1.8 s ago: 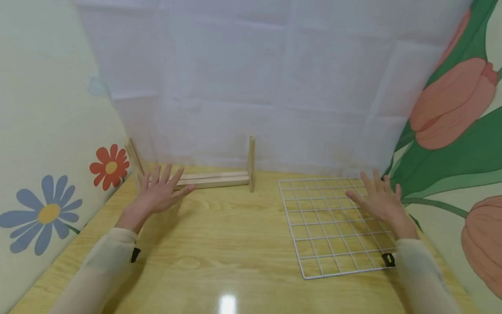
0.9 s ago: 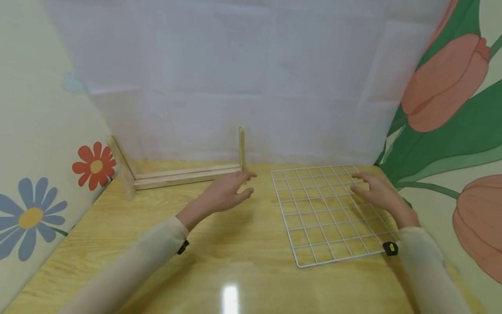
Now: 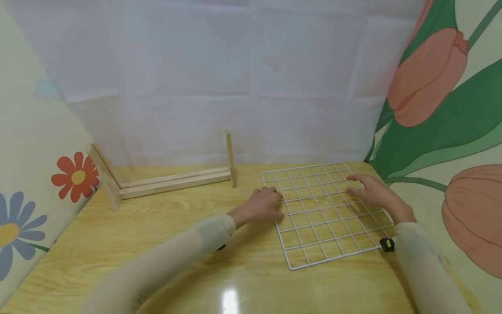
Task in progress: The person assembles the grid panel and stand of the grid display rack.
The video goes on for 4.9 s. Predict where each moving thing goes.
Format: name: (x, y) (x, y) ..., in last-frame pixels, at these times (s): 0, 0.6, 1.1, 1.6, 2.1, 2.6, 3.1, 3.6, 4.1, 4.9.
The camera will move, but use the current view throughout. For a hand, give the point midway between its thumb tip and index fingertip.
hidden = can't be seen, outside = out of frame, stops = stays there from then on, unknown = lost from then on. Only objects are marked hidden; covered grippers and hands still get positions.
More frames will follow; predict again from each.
white wire grid panel: (322, 210) (322, 210) (322, 209) (318, 203) (316, 202) (317, 201) (319, 183) (322, 169) (318, 173) (309, 160)
left hand: (267, 207) (264, 211) (263, 205) (262, 200) (261, 200) (260, 199) (260, 171) (247, 152) (251, 157) (236, 149)
right hand: (329, 183) (328, 185) (327, 185) (327, 182) (326, 183) (327, 182) (330, 168) (336, 159) (331, 159) (321, 151)

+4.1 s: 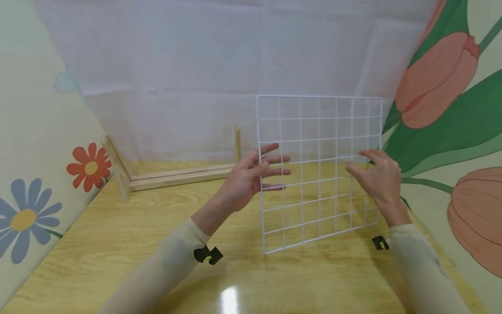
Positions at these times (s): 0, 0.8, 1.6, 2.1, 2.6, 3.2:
white wire grid panel: (324, 170) (316, 156) (309, 154) (309, 160) (308, 166) (315, 156)
left hand: (259, 152) (245, 144) (242, 140) (244, 147) (216, 160) (127, 139)
right hand: (338, 158) (328, 149) (289, 161) (291, 165) (288, 169) (297, 163)

